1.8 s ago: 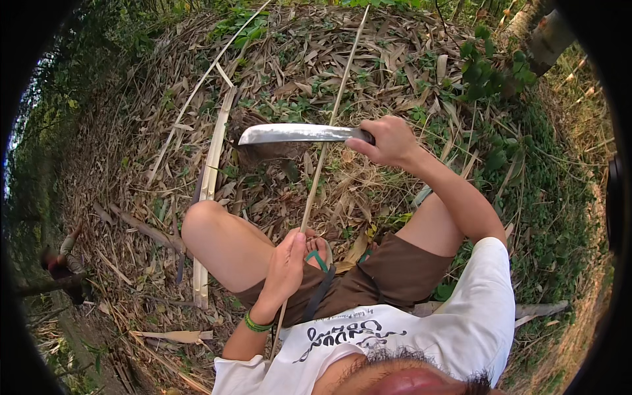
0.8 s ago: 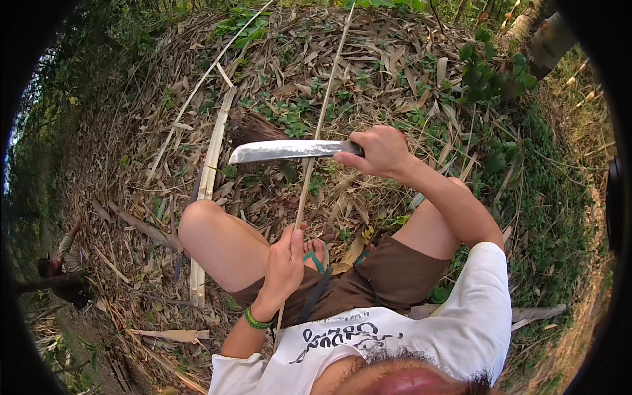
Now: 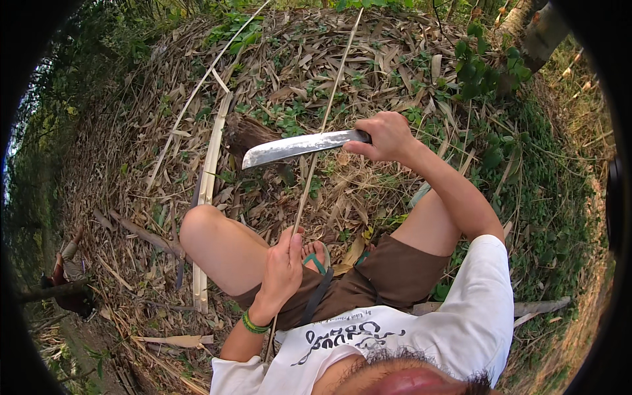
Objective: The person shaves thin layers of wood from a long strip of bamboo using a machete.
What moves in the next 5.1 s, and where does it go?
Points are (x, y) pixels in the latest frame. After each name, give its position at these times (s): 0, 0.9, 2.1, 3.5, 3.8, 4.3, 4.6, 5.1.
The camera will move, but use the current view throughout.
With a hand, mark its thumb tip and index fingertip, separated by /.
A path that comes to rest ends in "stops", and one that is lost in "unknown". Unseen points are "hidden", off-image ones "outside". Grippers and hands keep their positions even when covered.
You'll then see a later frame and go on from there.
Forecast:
machete with reddish handle: (318, 142) (307, 144) (418, 64) (404, 46) (286, 115) (282, 159) (308, 84) (316, 80)
long flat bamboo strip with one dark side: (307, 188) (296, 184) (323, 203) (320, 188) (294, 169) (295, 171) (294, 177) (298, 183)
left hand: (297, 233)/(302, 231) (290, 234)/(294, 229) (289, 289)/(295, 289) (302, 205)/(330, 214) (288, 163)/(318, 175) (292, 171)/(313, 184) (291, 180)/(313, 192) (291, 202)/(313, 214)
right hand: (344, 147)/(368, 135) (332, 150)/(363, 141) (425, 77)/(441, 96) (388, 59)/(382, 77) (324, 139)/(348, 131) (312, 167)/(338, 145) (332, 107)/(362, 108) (336, 97)/(363, 103)

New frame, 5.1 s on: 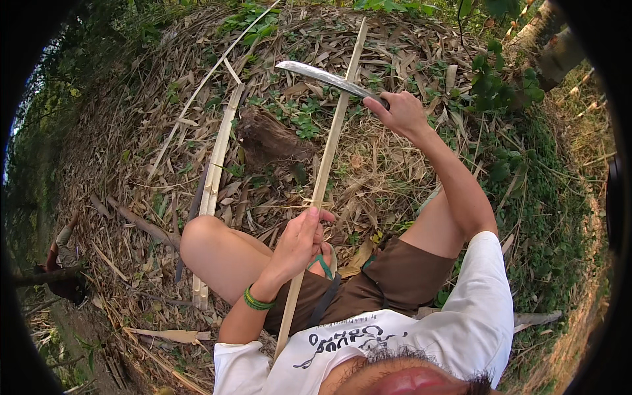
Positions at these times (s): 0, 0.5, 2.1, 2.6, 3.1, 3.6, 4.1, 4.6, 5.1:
machete with reddish handle: (342, 83) (339, 88) (306, 156) (306, 168) (341, 89) (312, 139) (367, 67) (387, 64) (414, 55)
long flat bamboo strip with one dark side: (320, 188) (312, 186) (311, 177) (312, 178) (314, 180) (310, 172) (317, 173) (303, 185) (300, 198)
left hand: (313, 207)/(331, 220) (299, 230)/(317, 242) (309, 172)/(318, 183) (315, 172)/(318, 194) (315, 184)/(319, 194) (315, 181)/(315, 197) (309, 217)/(302, 229) (290, 244)/(286, 255) (293, 252)/(288, 261)
right hand: (362, 103)/(385, 111) (363, 109)/(385, 115) (344, 167)/(368, 158) (341, 175)/(367, 157) (367, 120)/(388, 126) (352, 149)/(377, 145) (392, 96)/(405, 110) (396, 90)/(412, 105) (422, 75)/(426, 106)

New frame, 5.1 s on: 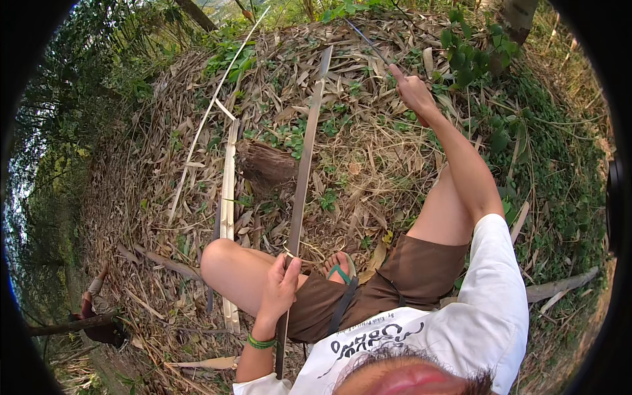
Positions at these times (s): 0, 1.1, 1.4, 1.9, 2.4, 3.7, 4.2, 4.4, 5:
machete with reddish handle: (377, 51) (353, 50) (306, 117) (289, 179) (303, 126) (305, 174) (339, 91) (395, 58) (320, 107)
long flat bamboo strip with one dark side: (297, 212) (288, 205) (288, 191) (296, 187) (301, 182) (304, 207) (314, 218) (319, 211) (307, 193)
left hand: (298, 263)/(297, 272) (296, 191)/(292, 197) (278, 181)/(300, 186) (298, 186)/(306, 200) (298, 206)/(305, 221) (297, 251)/(302, 265) (300, 275)/(306, 288) (297, 289)/(310, 299) (297, 236)/(308, 250)
right hand: (389, 69)/(404, 96) (362, 93)/(378, 98) (338, 139)/(358, 132) (320, 188)/(347, 162) (334, 137)/(362, 135) (331, 167)/(360, 148) (362, 105)/(387, 115) (402, 73)/(419, 98) (352, 125)/(373, 128)

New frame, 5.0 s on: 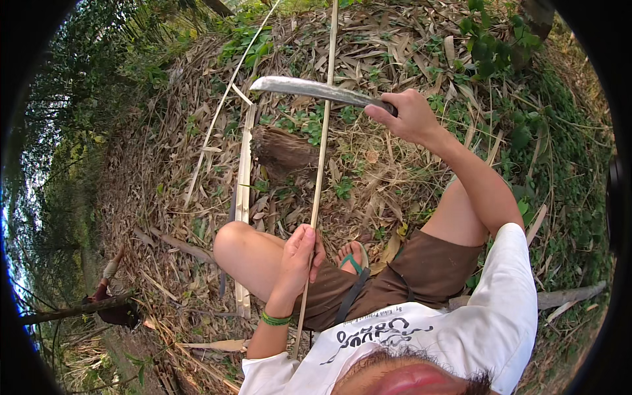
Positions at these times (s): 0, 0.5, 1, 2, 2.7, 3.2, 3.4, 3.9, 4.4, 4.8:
machete with reddish handle: (334, 94) (315, 168) (329, 112) (409, 43) (412, 32) (419, 28) (406, 26) (379, 52) (380, 53) (383, 59)
long flat bamboo strip with one dark side: (319, 183) (306, 189) (315, 191) (331, 196) (349, 208) (356, 205) (350, 199) (346, 221) (351, 229) (356, 234)
left hand: (308, 226)/(318, 240) (313, 211)/(314, 223) (316, 233)/(316, 245) (314, 280)/(313, 283) (335, 280)/(323, 281) (339, 285)/(328, 276) (345, 248)/(330, 235) (354, 203)/(359, 214) (353, 207)/(357, 216) (356, 207)/(361, 212)
right hand: (367, 113)/(390, 117) (347, 165)/(377, 145) (360, 123)/(390, 120) (419, 62)/(435, 86) (396, 65)/(397, 69) (397, 64)/(397, 65) (384, 67)/(387, 66) (376, 94)/(381, 98) (382, 100)/(387, 101) (389, 103)/(395, 105)

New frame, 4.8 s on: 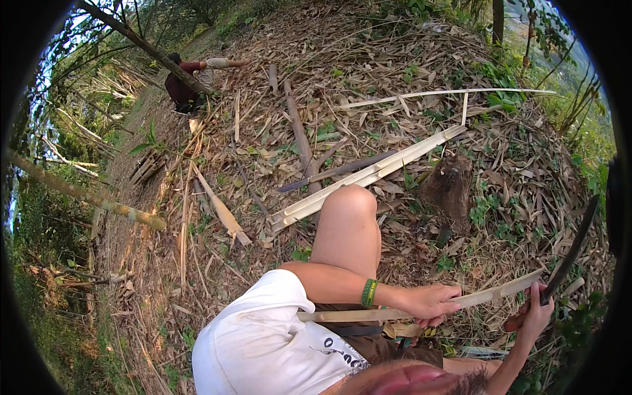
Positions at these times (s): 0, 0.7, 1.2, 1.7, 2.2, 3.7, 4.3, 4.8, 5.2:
machete with reddish handle: (567, 263) (572, 270) (571, 281) (568, 271) (564, 259) (568, 261) (481, 250) stops
long flat bamboo strip with one dark side: (429, 309) (429, 311) (429, 317) (433, 317) (434, 309) (434, 290) (452, 270) (457, 273) (453, 271)
left hand: (459, 304)/(453, 307) (463, 311)/(456, 314) (470, 317)/(458, 322) (475, 308)/(458, 326) (479, 296)/(459, 322) (402, 309)/(402, 292) (433, 283)/(422, 287) (444, 283)/(427, 289) (438, 284)/(422, 290)
right hand: (538, 283)/(536, 287) (542, 290)/(539, 295) (546, 297)/(541, 301) (543, 295)/(540, 284) (540, 285)/(538, 276) (548, 264)/(544, 263) (482, 281)/(497, 285) (482, 285)/(500, 292) (491, 280)/(504, 291)

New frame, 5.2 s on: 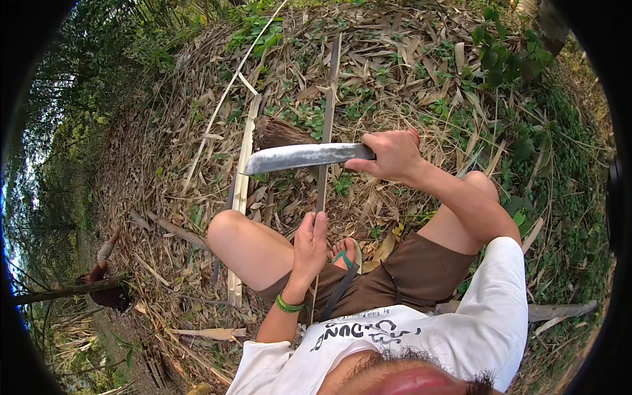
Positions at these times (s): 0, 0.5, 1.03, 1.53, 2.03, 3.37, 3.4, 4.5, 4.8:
machete with reddish handle: (322, 154) (338, 126) (393, 51) (342, 115) (350, 99) (356, 85) (365, 73) (338, 123) (337, 133)
long flat bamboo strip with one dark side: (321, 194) (328, 192) (345, 186) (341, 185) (342, 183) (338, 195) stops
left hand: (322, 214)/(323, 230) (323, 231)/(323, 247) (312, 237)/(324, 261) (332, 233)/(335, 247) (339, 236)/(339, 248) (329, 238)/(336, 251) (330, 240)/(336, 253) stops
right hand: (350, 159)/(381, 146) (369, 127)/(396, 122) (410, 74)/(420, 108) (374, 129)/(399, 126) (376, 119)/(402, 114) (371, 114)/(399, 117) (378, 105)/(404, 111) (366, 129)/(393, 128) (368, 133)/(396, 127)

